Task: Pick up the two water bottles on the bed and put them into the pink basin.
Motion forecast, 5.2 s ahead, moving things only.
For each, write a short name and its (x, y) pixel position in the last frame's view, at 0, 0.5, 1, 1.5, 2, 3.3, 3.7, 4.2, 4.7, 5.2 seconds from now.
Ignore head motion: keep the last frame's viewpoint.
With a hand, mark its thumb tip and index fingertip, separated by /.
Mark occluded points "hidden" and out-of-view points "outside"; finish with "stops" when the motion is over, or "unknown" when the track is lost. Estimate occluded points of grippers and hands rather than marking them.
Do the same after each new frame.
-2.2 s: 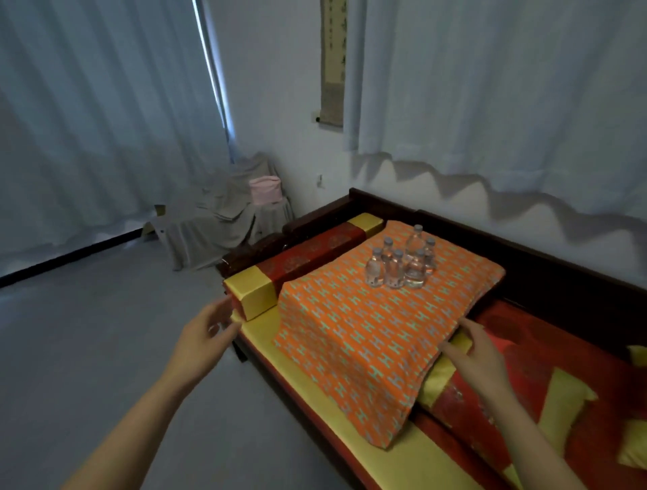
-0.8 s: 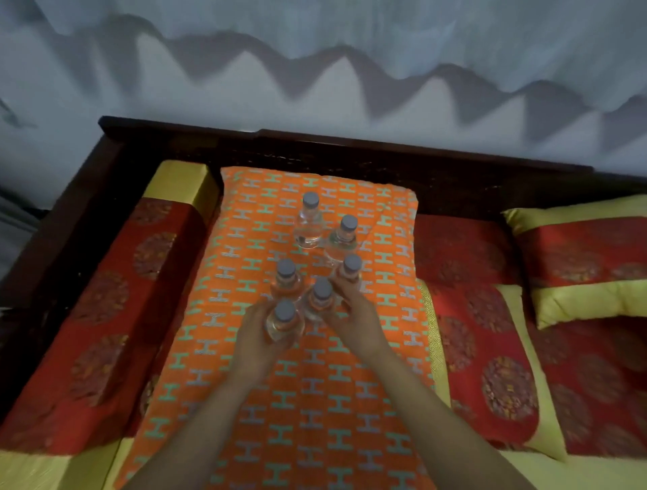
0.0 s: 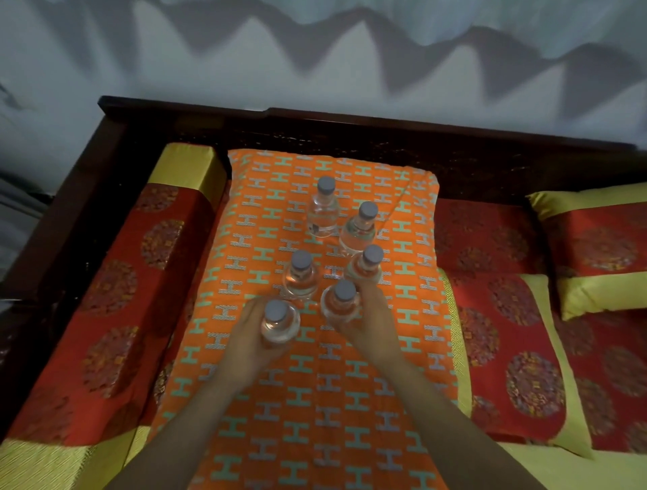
clear water bottle with grey cap: (279, 321) (278, 321) (389, 332) outside outside outside outside outside outside outside
clear water bottle with grey cap: (342, 302) (371, 332) (493, 379) outside hidden outside outside outside outside outside
left hand: (296, 342)/(286, 300) (303, 350)/(277, 303) (407, 376)/(398, 311) outside outside outside outside outside outside outside
right hand: (327, 314)/(341, 283) (357, 339)/(376, 314) (495, 387)/(515, 361) outside unknown

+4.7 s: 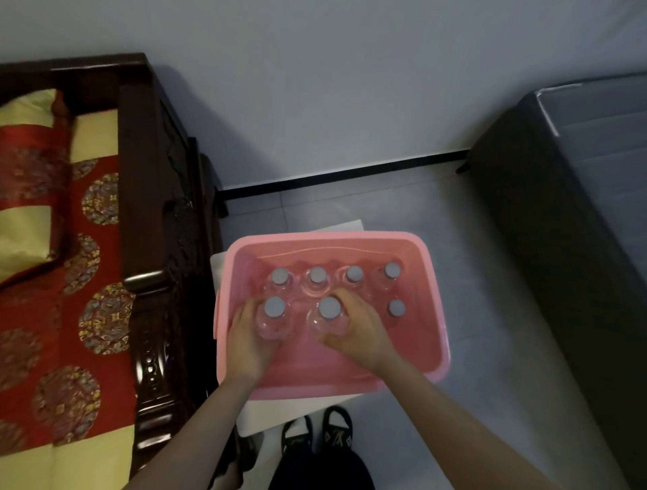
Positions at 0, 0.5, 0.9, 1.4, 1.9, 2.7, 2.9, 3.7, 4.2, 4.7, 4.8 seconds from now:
clear water bottle with grey cap: (274, 317) (282, 311) (284, 318) (283, 315) (281, 314) (287, 323) (287, 323) (287, 323) hidden hidden hidden
clear water bottle with grey cap: (329, 317) (316, 315) (317, 319) (315, 316) (315, 314) (320, 320) (320, 320) hidden hidden hidden hidden
left hand: (287, 334)/(271, 302) (283, 325)/(275, 299) (285, 322)/(282, 291) (287, 327)/(285, 305) (276, 321)/(282, 314) (281, 314)/(289, 278) (277, 255)/(266, 220) unknown
right hand: (317, 336)/(326, 307) (315, 328)/(314, 303) (324, 326)/(318, 310) (323, 317)/(315, 312) (328, 314)/(314, 306) (335, 301)/(329, 282) (367, 246)/(373, 216) unknown

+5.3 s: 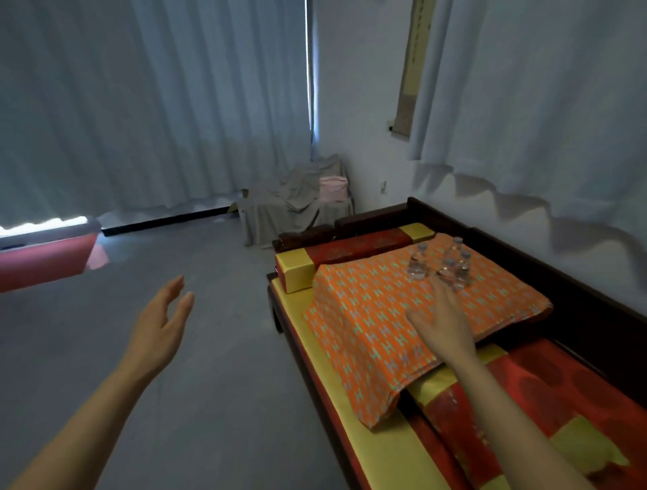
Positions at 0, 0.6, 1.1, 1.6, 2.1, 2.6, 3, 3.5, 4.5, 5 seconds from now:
clear water bottle with grey cap: (419, 263) (419, 263) (419, 263) (419, 263) (416, 265) (414, 243) (410, 233) (414, 244) outside hidden
clear water bottle with grey cap: (448, 274) (448, 274) (448, 274) (444, 278) (444, 281) (446, 278) (447, 270) (453, 313) hidden hidden
left hand: (190, 296)/(183, 277) (307, 210)/(308, 202) (373, 210)/(376, 204) (414, 247)/(421, 235) (410, 264)/(422, 257) (414, 244)/(421, 233) (407, 232)/(413, 221) (406, 244)/(416, 234) outside unknown
right hand: (406, 306)/(429, 275) (405, 258)/(432, 250) (423, 266)/(456, 263) (427, 265)/(445, 260) (431, 268)/(446, 261) (433, 263)/(446, 261) (430, 254)/(450, 255) (430, 284)/(456, 290) unknown

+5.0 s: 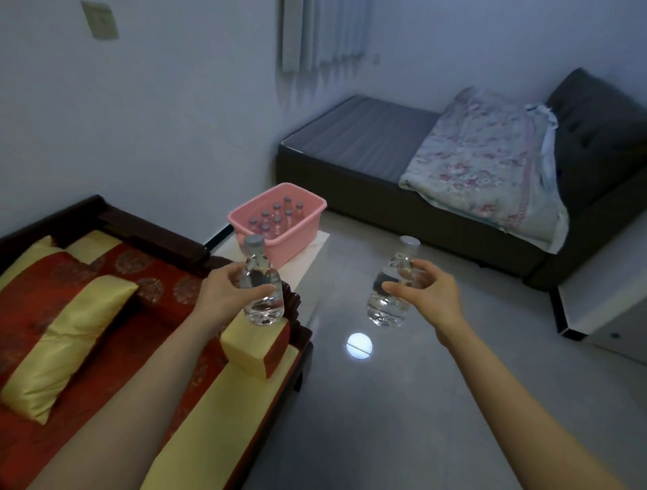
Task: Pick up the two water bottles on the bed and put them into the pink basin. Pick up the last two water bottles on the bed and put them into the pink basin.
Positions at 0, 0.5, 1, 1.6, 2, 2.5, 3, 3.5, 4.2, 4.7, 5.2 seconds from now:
clear water bottle with grey cap: (261, 283) (312, 190) (279, 180) (285, 204) (293, 213) (299, 221) (298, 225) (295, 214) (296, 213) (302, 203) (302, 203)
clear water bottle with grey cap: (393, 284) (404, 177) (347, 148) (305, 170) (302, 189) (306, 203) (306, 206) (305, 200) (306, 197) (315, 170) hidden
left hand: (274, 289)/(257, 270) (321, 197)/(306, 188) (287, 186)/(269, 180) (294, 210)/(282, 204) (299, 221)/(290, 212) (293, 227)/(294, 219) (297, 233)/(294, 224) (298, 222)/(296, 214) (293, 225)/(295, 217) (239, 119)/(235, 119) (174, 116)/(152, 114)
right hand: (382, 288)/(402, 264) (393, 190)/(403, 176) (339, 167)/(345, 156) (307, 191)/(302, 178) (307, 205)/(298, 201) (310, 214)/(304, 213) (309, 214)/(304, 217) (308, 211)/(304, 212) (309, 207)/(304, 209) (275, 120)/(271, 115) (223, 103)/(205, 90)

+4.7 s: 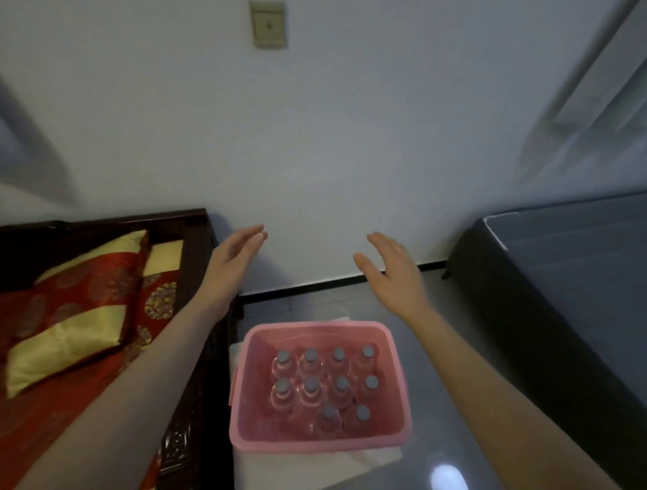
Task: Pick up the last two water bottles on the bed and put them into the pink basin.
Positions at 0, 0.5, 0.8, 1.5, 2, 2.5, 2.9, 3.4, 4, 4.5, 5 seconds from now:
left hand: (262, 238)/(267, 230) outside unknown
right hand: (357, 255)/(369, 236) (31, 276)/(68, 211) outside unknown

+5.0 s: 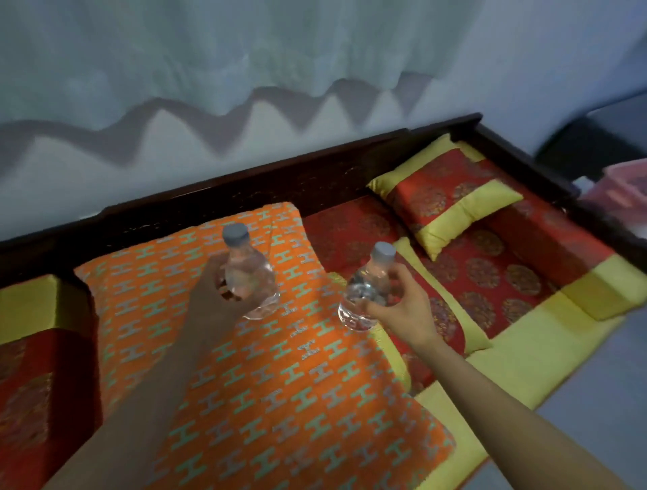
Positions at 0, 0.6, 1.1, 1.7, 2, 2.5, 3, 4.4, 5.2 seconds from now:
clear water bottle with grey cap: (249, 274) (624, 307) outside outside outside outside outside outside outside
clear water bottle with grey cap: (367, 289) outside outside outside outside outside outside outside outside
left hand: (268, 294)/(245, 259) outside/(628, 295) outside outside outside outside outside outside outside
right hand: (355, 304)/(372, 274) outside outside outside outside outside outside outside outside

